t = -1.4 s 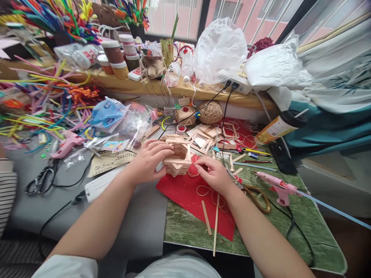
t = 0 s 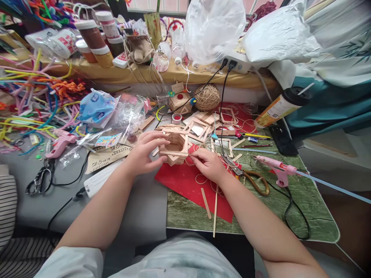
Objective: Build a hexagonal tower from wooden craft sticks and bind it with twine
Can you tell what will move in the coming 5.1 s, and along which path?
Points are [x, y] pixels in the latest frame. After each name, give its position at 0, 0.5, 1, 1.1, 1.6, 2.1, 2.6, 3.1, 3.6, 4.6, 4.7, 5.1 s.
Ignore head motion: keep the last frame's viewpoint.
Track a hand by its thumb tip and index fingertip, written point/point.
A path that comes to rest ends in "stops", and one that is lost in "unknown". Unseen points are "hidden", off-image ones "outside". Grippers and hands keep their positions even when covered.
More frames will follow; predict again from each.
wooden craft stick tower: [174, 147] [174, 145] [175, 145] [175, 145] [175, 145] [175, 146] [174, 147] [174, 147] [174, 147] [176, 147] [178, 147] [183, 152]
left hand: [167, 158]/[171, 143] [172, 165]/[161, 125] unknown

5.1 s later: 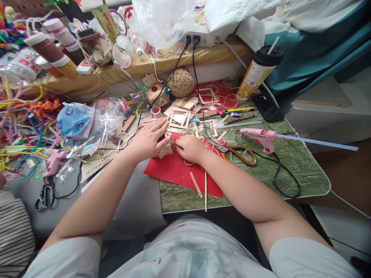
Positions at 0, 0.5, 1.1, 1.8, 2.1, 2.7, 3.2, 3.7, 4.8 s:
left hand: [170, 140]/[173, 121] [171, 140]/[174, 123] [171, 139]/[172, 122] [165, 137]/[171, 123] [165, 138]/[172, 123] [163, 135]/[170, 121] [158, 127]/[169, 121] [162, 142]/[168, 122] [168, 148]/[171, 124]
right hand: [176, 146]/[177, 148] [185, 143]/[183, 141] [177, 147]/[177, 140] [177, 145]/[171, 144] [173, 145]/[170, 145] [174, 144]/[172, 145] [174, 144]/[172, 145] [174, 144]/[172, 145] [175, 147]/[173, 149]

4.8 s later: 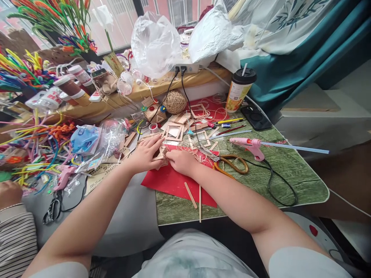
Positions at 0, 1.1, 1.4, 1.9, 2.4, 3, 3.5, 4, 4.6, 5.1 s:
left hand: [163, 160]/[165, 138] [163, 160]/[165, 137] [164, 160]/[166, 137] [164, 160]/[165, 138] [164, 159]/[165, 137] [164, 161]/[163, 135] [162, 160]/[163, 137] [153, 150]/[158, 147] [152, 171]/[157, 150] [150, 168]/[157, 151]
right hand: [169, 159]/[169, 161] [168, 158]/[171, 160] [170, 161]/[171, 155] [164, 166]/[168, 152] [168, 156]/[163, 154] [168, 160]/[157, 152] [164, 167]/[157, 154] [165, 166]/[157, 154] [166, 167]/[157, 152] [166, 166]/[157, 150]

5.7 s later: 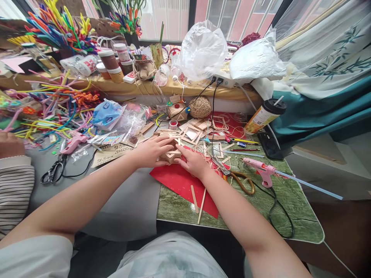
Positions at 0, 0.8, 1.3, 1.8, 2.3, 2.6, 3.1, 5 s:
left hand: [167, 163]/[176, 149] [174, 152]/[179, 138] [177, 149]/[178, 134] [175, 149]/[178, 136] [174, 149]/[177, 136] [173, 150]/[176, 137] [174, 150]/[176, 137] [170, 150]/[173, 136]
right hand: [176, 161]/[176, 145] [180, 155]/[174, 149] [182, 153]/[176, 147] [181, 151]/[185, 157] [176, 151]/[187, 159] [175, 152]/[185, 155] [172, 151]/[184, 151] [168, 145]/[178, 146]

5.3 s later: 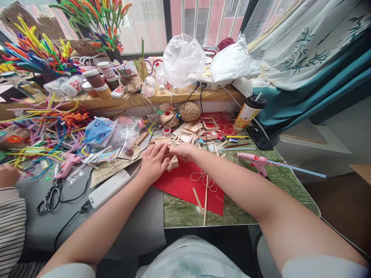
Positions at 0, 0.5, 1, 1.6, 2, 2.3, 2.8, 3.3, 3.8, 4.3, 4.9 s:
left hand: [168, 158]/[168, 144] [168, 158]/[168, 144] [166, 158]/[166, 144] [162, 150]/[167, 144] [160, 145]/[160, 140] [164, 150]/[168, 146] [170, 157]/[173, 150] [169, 152]/[169, 145] [171, 151]/[172, 142] [171, 151]/[171, 143] [169, 158]/[171, 149]
right hand: [165, 154]/[173, 152] [165, 154]/[170, 152] [165, 156]/[173, 154] [166, 156]/[171, 155] [168, 151]/[171, 148] [171, 155]/[173, 150] [173, 160]/[174, 150] [167, 163]/[173, 144] [166, 165]/[173, 145] [166, 165]/[172, 144] [170, 160]/[172, 149]

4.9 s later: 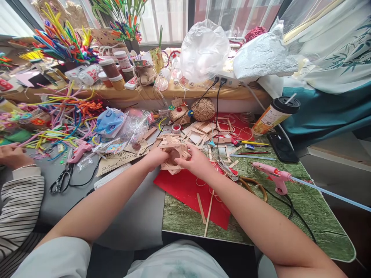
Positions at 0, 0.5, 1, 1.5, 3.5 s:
wooden craft stick tower: [175, 158] [179, 162] [178, 165] [175, 167] [172, 169]
left hand: [175, 157]/[179, 148] [175, 153]/[180, 153] [175, 157]/[180, 153] [173, 161]/[173, 157] [183, 162]/[182, 159]
right hand: [176, 160]/[180, 148] [183, 158]/[182, 155] [182, 159]/[183, 156] [178, 161]/[181, 160] [171, 158]/[171, 161]

